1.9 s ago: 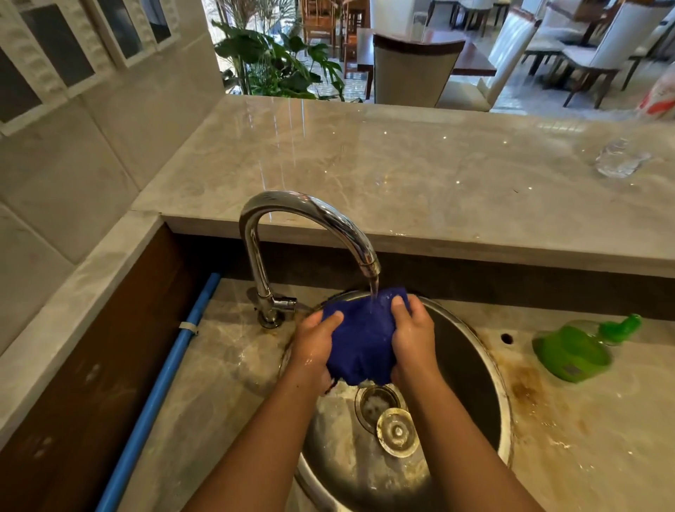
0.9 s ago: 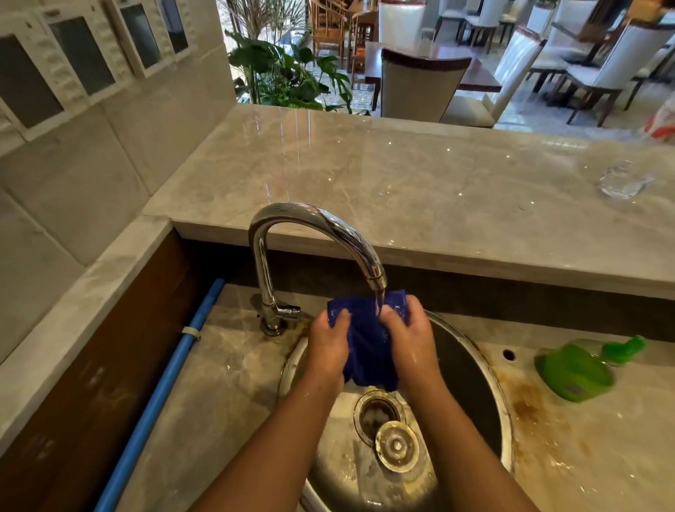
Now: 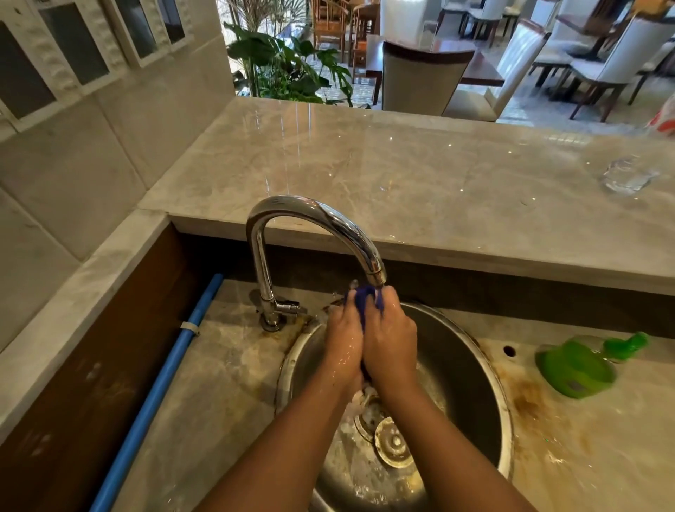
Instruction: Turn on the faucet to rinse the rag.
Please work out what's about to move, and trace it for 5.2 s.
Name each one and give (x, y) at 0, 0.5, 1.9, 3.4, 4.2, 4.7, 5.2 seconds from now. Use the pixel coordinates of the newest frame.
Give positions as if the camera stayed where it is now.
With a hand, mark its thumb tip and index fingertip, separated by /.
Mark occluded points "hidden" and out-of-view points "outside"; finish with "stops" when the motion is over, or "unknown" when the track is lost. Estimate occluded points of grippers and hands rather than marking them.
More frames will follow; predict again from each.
dark blue rag: (366, 303) (365, 328) (367, 335) (369, 344) (360, 346) stops
left hand: (357, 295)/(376, 306) (360, 296)/(351, 284) (369, 308)/(367, 285) (359, 324)/(361, 310) (330, 305)/(337, 306) (332, 306)/(345, 312) (356, 311)/(357, 308)
right hand: (368, 293)/(361, 302) (380, 306)/(354, 319) (378, 307)/(359, 312) (404, 308)/(392, 316) (378, 304)/(368, 308) (381, 304)/(373, 305) (377, 311)/(369, 323)

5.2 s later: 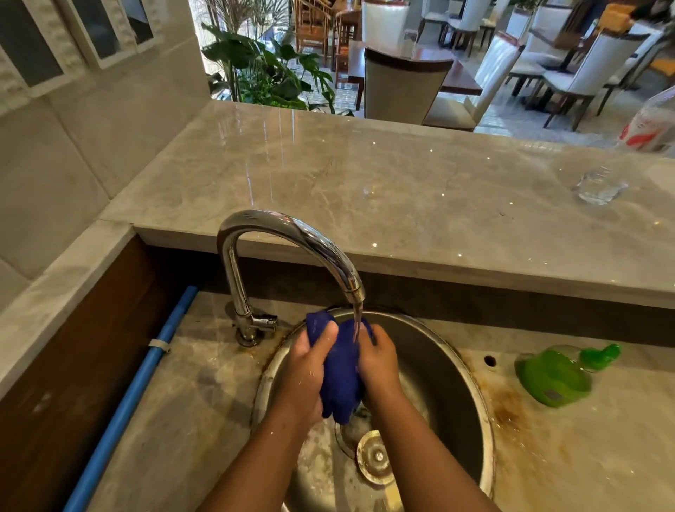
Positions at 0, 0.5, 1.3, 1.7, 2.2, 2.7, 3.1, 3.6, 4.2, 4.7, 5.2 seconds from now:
dark blue rag: (342, 366) (352, 371) (347, 356) (341, 368) (332, 325) (343, 345) (349, 358) (348, 355) (351, 362) (361, 361) (342, 337)
left hand: (336, 327)/(337, 322) (356, 335)/(359, 328) (341, 320)/(340, 306) (341, 337)/(347, 326) (335, 327)/(350, 331) (335, 317)/(349, 319) (346, 323)/(354, 315) (342, 326)/(350, 315) (345, 332)/(353, 318) (354, 333)/(358, 319) (347, 325)/(360, 323)
right hand: (357, 324)/(350, 337) (363, 326)/(357, 338) (372, 322)/(363, 325) (359, 315)/(353, 328) (339, 319)/(338, 326) (348, 331)/(341, 335) (369, 312)/(362, 325) (360, 305)/(355, 318) (367, 315)/(360, 326) (370, 305)/(362, 314) (354, 313)/(346, 323)

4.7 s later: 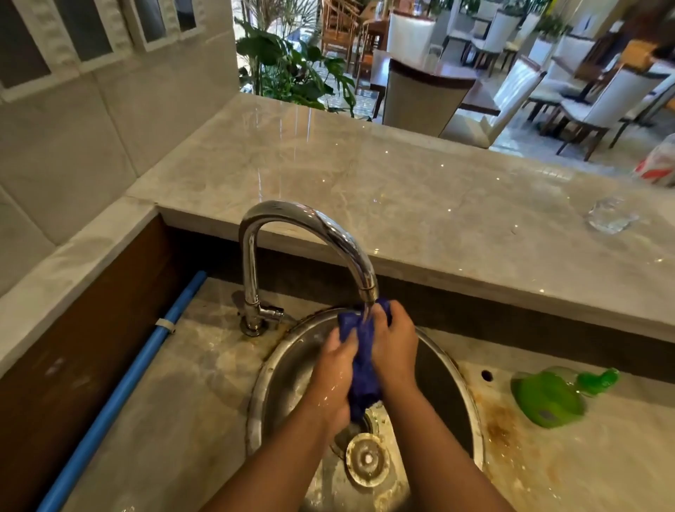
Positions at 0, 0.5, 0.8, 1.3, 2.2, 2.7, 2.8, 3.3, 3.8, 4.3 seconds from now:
dark blue rag: (364, 359) (348, 333) (357, 355) (345, 323) (349, 326) (358, 333) (363, 357) (351, 336) (363, 349) (360, 357)
left hand: (360, 331)/(365, 318) (354, 323)/(366, 322) (341, 321)/(346, 311) (346, 323)/(362, 326) (343, 300)/(355, 309) (351, 313)/(364, 317) (360, 322)/(372, 322) (343, 302)/(357, 311) (360, 312)/(373, 315) (355, 312)/(368, 323)
right hand: (377, 305)/(369, 314) (362, 311)/(353, 321) (386, 324)/(374, 326) (359, 316)/(347, 328) (359, 317)/(351, 325) (367, 310)/(359, 321) (378, 313)/(371, 322) (357, 322)/(350, 330) (375, 307)/(368, 315) (374, 323)/(364, 331)

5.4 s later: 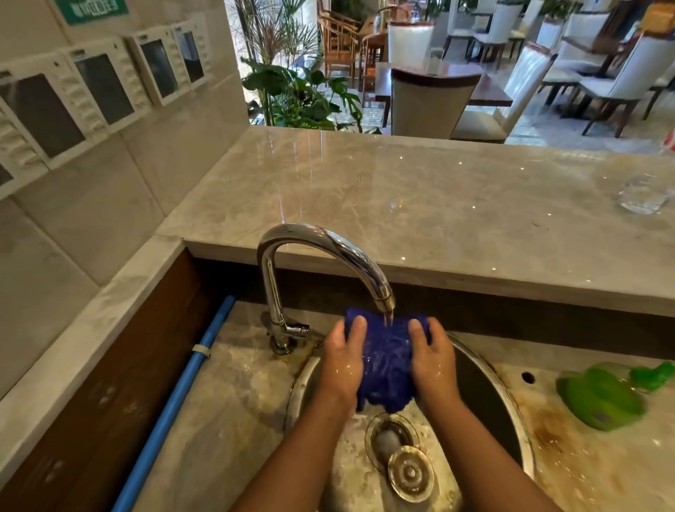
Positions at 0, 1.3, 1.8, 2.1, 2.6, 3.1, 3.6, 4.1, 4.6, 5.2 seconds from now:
dark blue rag: (386, 359) (384, 366) (379, 347) (383, 343) (389, 361) (372, 361) (380, 341) (376, 361) (388, 374) (396, 371)
left hand: (363, 317)/(372, 318) (373, 326)/(379, 315) (347, 323)/(359, 320) (375, 326)/(387, 328) (366, 321)/(374, 316) (366, 329)/(379, 330) (367, 327)/(382, 337) (367, 333)/(380, 337) (379, 335)/(390, 334) (388, 324)/(397, 329)
right hand: (411, 319)/(410, 315) (396, 333)/(371, 342) (407, 324)/(395, 330) (392, 327)/(388, 332) (412, 335)/(400, 333) (384, 334)/(371, 336) (377, 341)/(368, 341) (382, 338)/(375, 338) (398, 329)/(390, 337) (414, 339)/(406, 344)

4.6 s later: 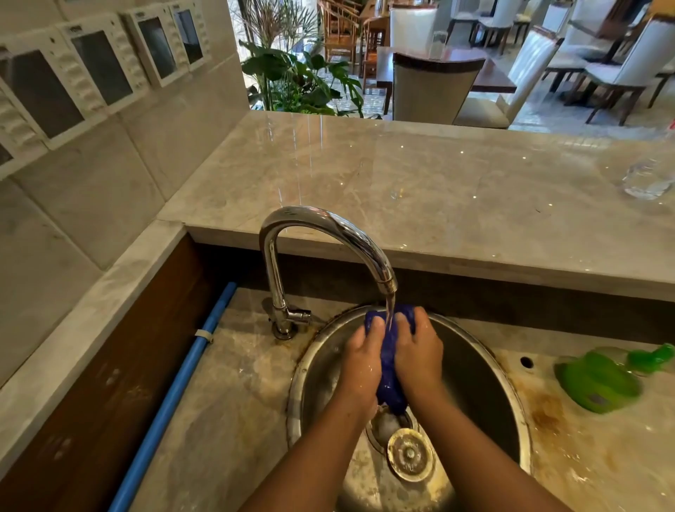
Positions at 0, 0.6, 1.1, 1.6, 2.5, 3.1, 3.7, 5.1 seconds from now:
dark blue rag: (389, 357) (396, 355) (383, 350) (389, 352) (385, 357) (378, 358) (374, 320) (388, 355)
left hand: (380, 319)/(391, 319) (389, 308)/(398, 313) (377, 311)/(381, 308) (379, 312)/(387, 312) (382, 324)/(388, 320) (371, 315)/(379, 316) (366, 305)/(377, 315) (356, 324)/(347, 321)
right hand: (399, 314)/(391, 321) (415, 323)/(407, 328) (399, 311)/(394, 322) (406, 312)/(400, 321) (399, 316)/(391, 324) (396, 321)/(388, 330) (370, 318)/(364, 321) (411, 312)/(402, 316)

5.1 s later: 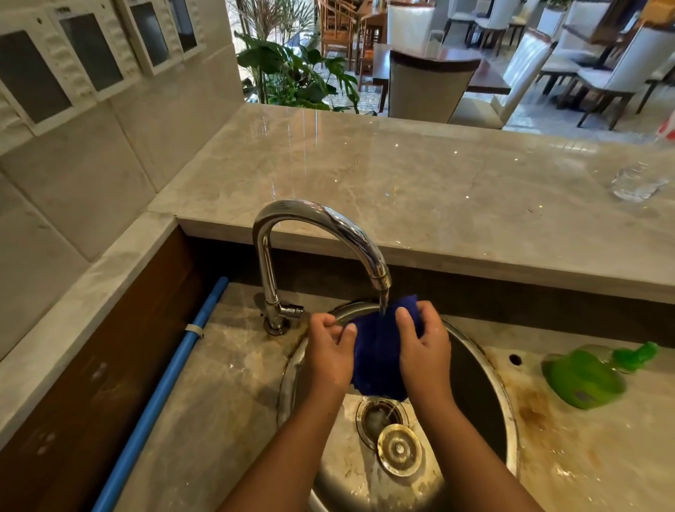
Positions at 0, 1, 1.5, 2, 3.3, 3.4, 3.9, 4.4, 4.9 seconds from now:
dark blue rag: (381, 350) (388, 346) (357, 329) (362, 317) (362, 318) (364, 350) (365, 351) (372, 341) (377, 352)
left hand: (349, 319)/(340, 317) (380, 338)/(381, 317) (358, 320)/(379, 315) (356, 308)/(383, 314) (355, 318)/(383, 323) (358, 325)/(379, 329) (354, 324)/(375, 331) (338, 302)/(347, 309) (362, 322)/(361, 315)
right hand: (404, 308)/(395, 312) (412, 318)/(388, 329) (363, 313)/(359, 318) (366, 320)/(363, 320) (360, 318)/(360, 316) (381, 314)/(377, 317) (381, 307)/(380, 314) (407, 307)/(396, 305) (410, 318)/(398, 315)

